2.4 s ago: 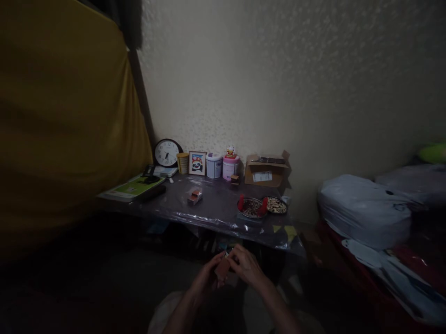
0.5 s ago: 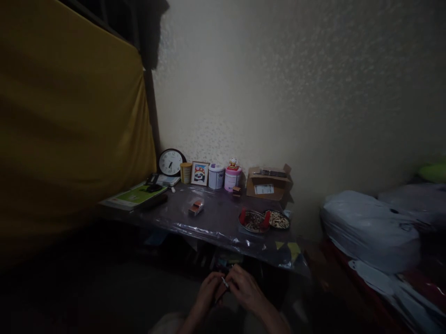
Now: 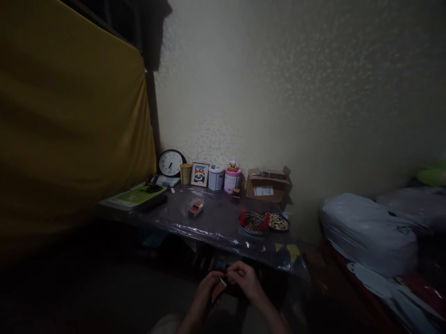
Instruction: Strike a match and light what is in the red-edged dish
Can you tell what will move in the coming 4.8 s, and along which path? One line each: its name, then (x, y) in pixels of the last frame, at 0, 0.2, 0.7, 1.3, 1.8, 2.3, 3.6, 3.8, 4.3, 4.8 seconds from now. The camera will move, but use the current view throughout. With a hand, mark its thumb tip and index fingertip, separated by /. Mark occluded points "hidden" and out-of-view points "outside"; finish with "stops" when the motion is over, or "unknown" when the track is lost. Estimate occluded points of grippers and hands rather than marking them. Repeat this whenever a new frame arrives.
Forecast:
small reddish-brown matchbox: (218, 289) (217, 289) (215, 288) (224, 279) (229, 264) (228, 264) (223, 264) (214, 265) (202, 275) (202, 274)
wooden matchstick: (225, 274) (227, 269) (231, 265) (240, 260) (243, 253) (246, 259) (249, 253) (255, 242) (260, 230) (256, 223)
right hand: (228, 272)/(229, 274) (237, 264)/(236, 263) (240, 260)/(238, 260) (246, 255)/(244, 256) (250, 256)/(246, 255) (250, 266)/(245, 261) (253, 255)/(247, 254) (263, 246)/(260, 248) (268, 233)/(265, 235) (264, 225)/(260, 227)

